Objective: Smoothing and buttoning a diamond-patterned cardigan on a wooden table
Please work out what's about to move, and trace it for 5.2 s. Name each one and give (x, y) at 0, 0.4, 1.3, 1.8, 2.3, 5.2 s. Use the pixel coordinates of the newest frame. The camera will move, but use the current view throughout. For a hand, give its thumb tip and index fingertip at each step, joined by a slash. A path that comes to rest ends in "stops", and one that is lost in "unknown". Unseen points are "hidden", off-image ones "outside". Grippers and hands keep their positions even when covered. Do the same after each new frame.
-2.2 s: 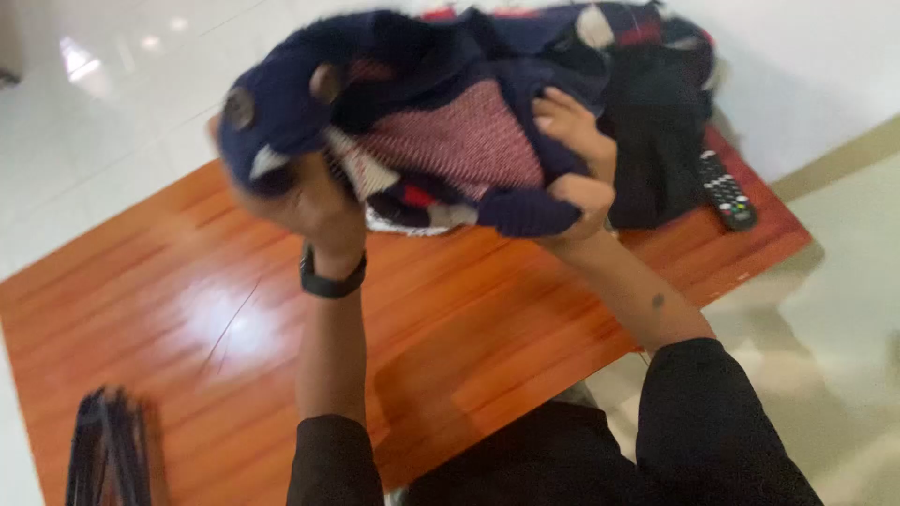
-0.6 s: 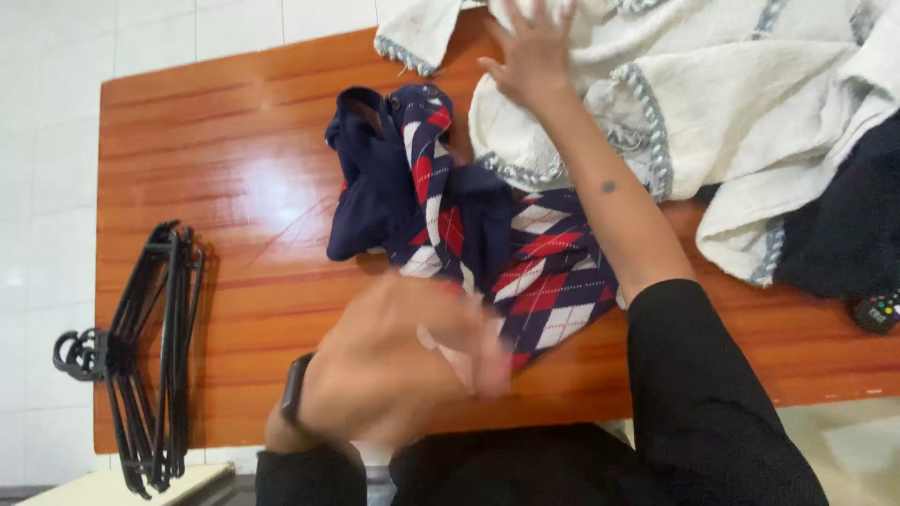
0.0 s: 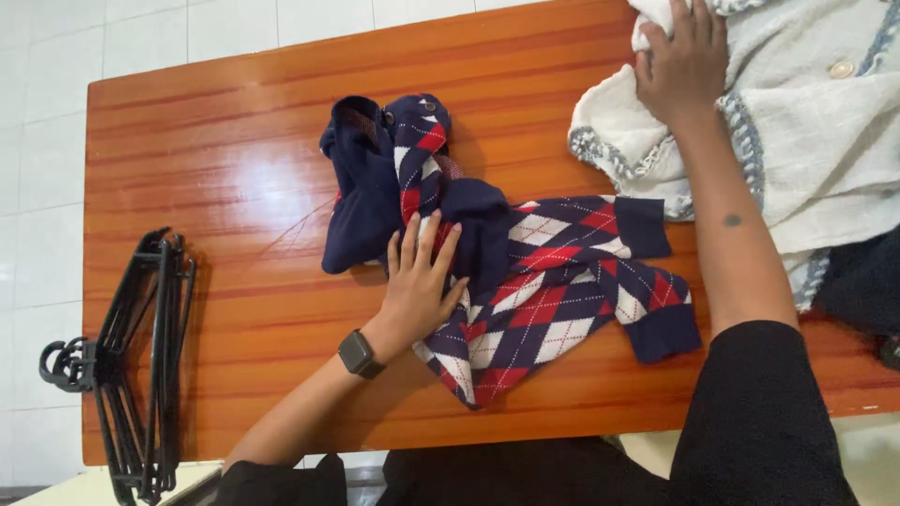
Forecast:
navy, red and white argyle cardigan: (471, 253) (469, 247) (448, 281) (321, 141) hidden (551, 192)
white knit garment with blue-grey trim: (780, 126) (746, 211) stops
left hand: (466, 278)/(458, 227) (444, 290)/(394, 266) (381, 229)/(365, 209) unknown
right hand: (646, 49)/(645, 24) (541, 241)/(548, 196) (551, 157)/(564, 125) (680, 91)/(653, 65) (540, 122)/(545, 71) (825, 177)/(854, 143)

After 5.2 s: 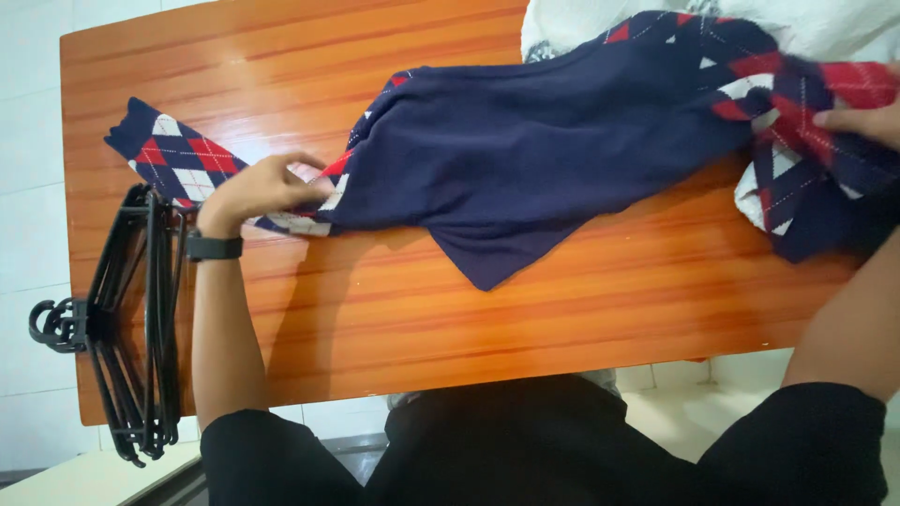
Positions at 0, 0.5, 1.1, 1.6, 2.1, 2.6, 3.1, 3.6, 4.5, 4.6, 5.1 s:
navy, red and white argyle cardigan: (541, 148) (401, 274) (430, 159) (504, 156) (521, 144) (503, 145) (486, 151) (510, 108) (510, 144) (500, 165) (499, 189)
left hand: (334, 191)/(330, 182) (226, 317)/(226, 306) (528, 266)/(522, 246) (484, 335)/(465, 316) (616, 358)/(645, 332) (363, 132)/(367, 139) (455, 140)/(459, 113) (342, 96)/(334, 64) (401, 213)/(366, 189) (397, 231)/(362, 204) (337, 126)/(334, 134)
right hand: (817, 116)/(847, 80) (566, 124)/(516, 135) (480, 174)/(497, 197) (652, 177)/(625, 146) (724, 297)/(707, 277) (707, 278)/(734, 227) (511, 150)/(523, 121) (665, 75)/(653, 65) (639, 213)/(660, 146) (651, 249)/(659, 181) (615, 169)/(642, 123)

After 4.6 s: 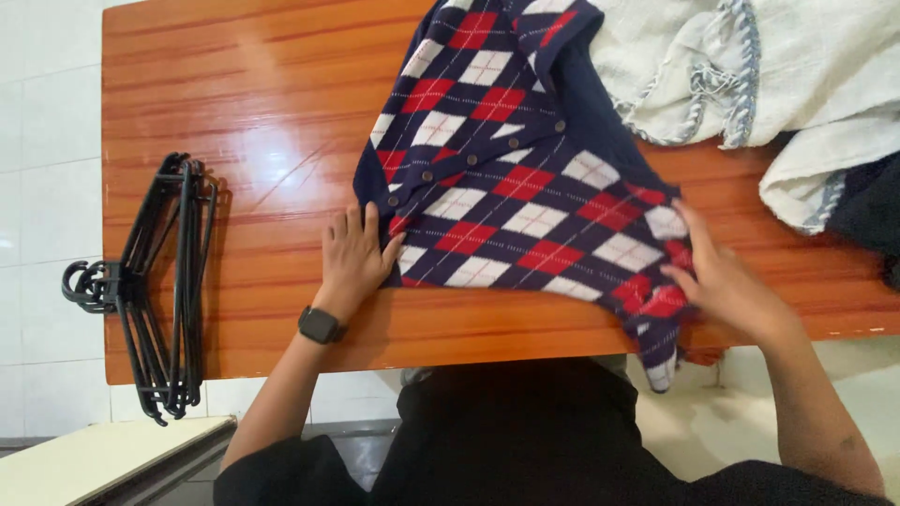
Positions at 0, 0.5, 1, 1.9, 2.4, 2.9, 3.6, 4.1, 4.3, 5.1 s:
navy, red and white argyle cardigan: (513, 176) (512, 201) (506, 195) (523, 178) (522, 163) (501, 154) (512, 163) (495, 158) (504, 162) (497, 150)
left hand: (404, 235)/(370, 206) (350, 126)/(346, 133) (432, 132)/(433, 123) (408, 122)/(399, 131) (405, 118)/(392, 105) (323, 31)/(296, 19) (357, 79)/(344, 90) outside/(281, 15) (328, 14)/(310, 28) (534, 149)/(531, 136)
right hand: (663, 270)/(675, 202) (634, 190)/(664, 142) (540, 74)/(568, 67) (609, 68)/(632, 33) (606, 69)/(630, 43) (622, 60)/(633, 33) (632, 29)/(630, 48) (657, 31)/(672, 37) (642, 35)/(667, 35) (553, 160)/(559, 140)

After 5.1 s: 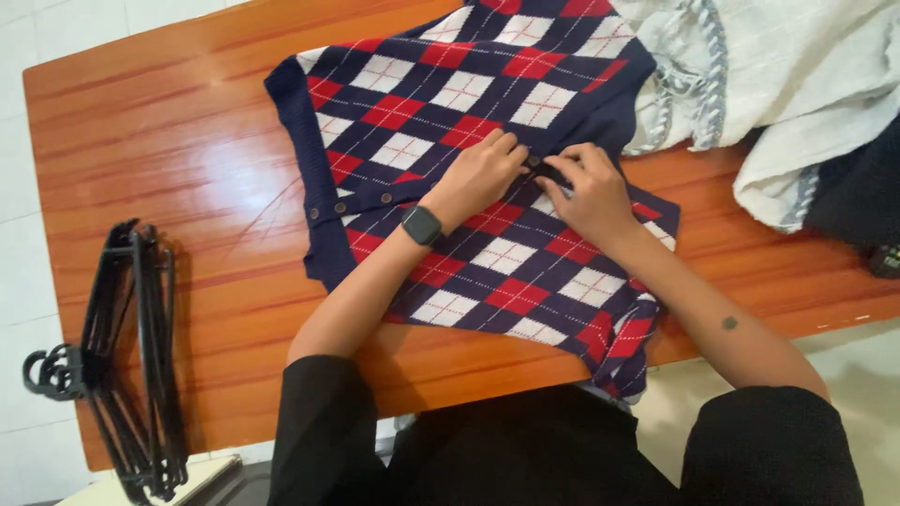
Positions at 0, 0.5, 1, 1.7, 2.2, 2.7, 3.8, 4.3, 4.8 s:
left hand: (523, 171)/(518, 159) (528, 163)/(524, 159) (536, 165)/(534, 156) (540, 174)/(535, 173) (534, 162)/(536, 158) (549, 161)/(534, 166) (459, 175)/(444, 172) (445, 185)/(440, 181) (433, 166)/(432, 168)
right hand: (544, 180)/(548, 160) (527, 176)/(547, 164) (535, 167)/(545, 160) (538, 176)/(546, 178) (540, 175)/(547, 178) (542, 171)/(551, 173) (508, 208)/(502, 191) (486, 183)/(488, 178) (450, 222)/(453, 177)

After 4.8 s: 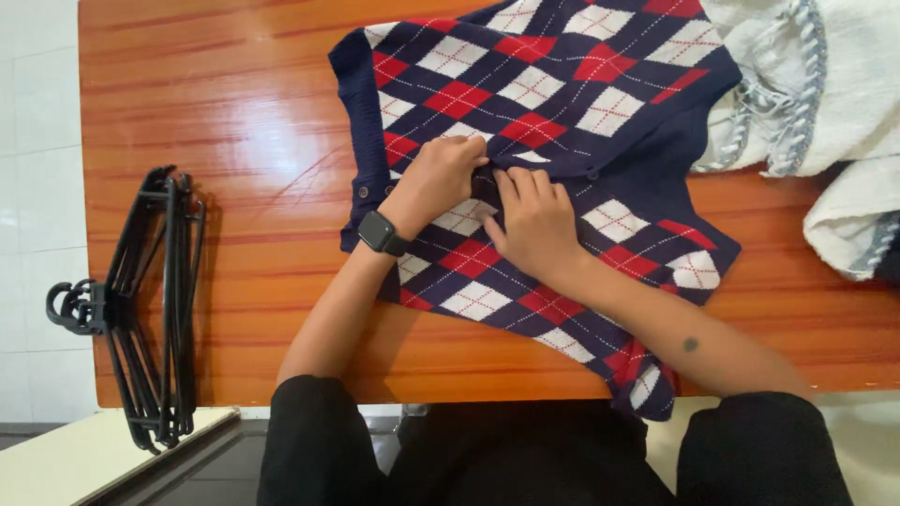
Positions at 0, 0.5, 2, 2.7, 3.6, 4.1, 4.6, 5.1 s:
left hand: (480, 159)/(479, 161) (491, 166)/(485, 171) (456, 180)/(450, 170) (445, 166)/(446, 161) (443, 168)/(440, 168) (445, 174)/(447, 172) (453, 163)/(443, 170) (448, 169)/(444, 176)
right hand: (488, 219)/(499, 174) (494, 191)/(501, 179) (474, 209)/(475, 180) (461, 197)/(467, 163) (453, 183)/(462, 186) (458, 182)/(465, 182) (454, 183)/(462, 189) (458, 191)/(451, 193)

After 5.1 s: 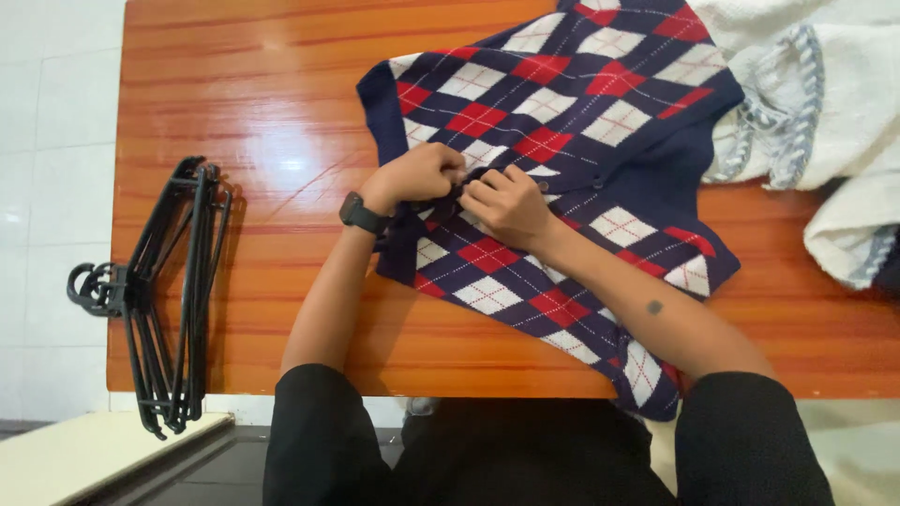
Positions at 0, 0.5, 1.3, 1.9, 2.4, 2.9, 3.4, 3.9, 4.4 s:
navy, red and white argyle cardigan: (555, 183) (548, 188) (554, 185) (544, 192) (544, 190) (557, 199) (560, 199) (523, 221) (530, 234)
left hand: (460, 177)/(455, 183) (468, 177)/(463, 181) (457, 178)/(453, 185) (464, 176)/(460, 183) (463, 178)/(460, 186) (451, 159)/(444, 159) (439, 240)/(426, 193) (350, 257)/(379, 219) (383, 121)/(360, 116)
right hand: (470, 196)/(463, 199) (470, 196)/(479, 192) (477, 196)/(467, 196) (478, 187)/(471, 190) (466, 191)/(470, 196) (509, 219)/(512, 192) (665, 279)/(687, 231) (643, 330)/(642, 315) (658, 71)/(684, 58)

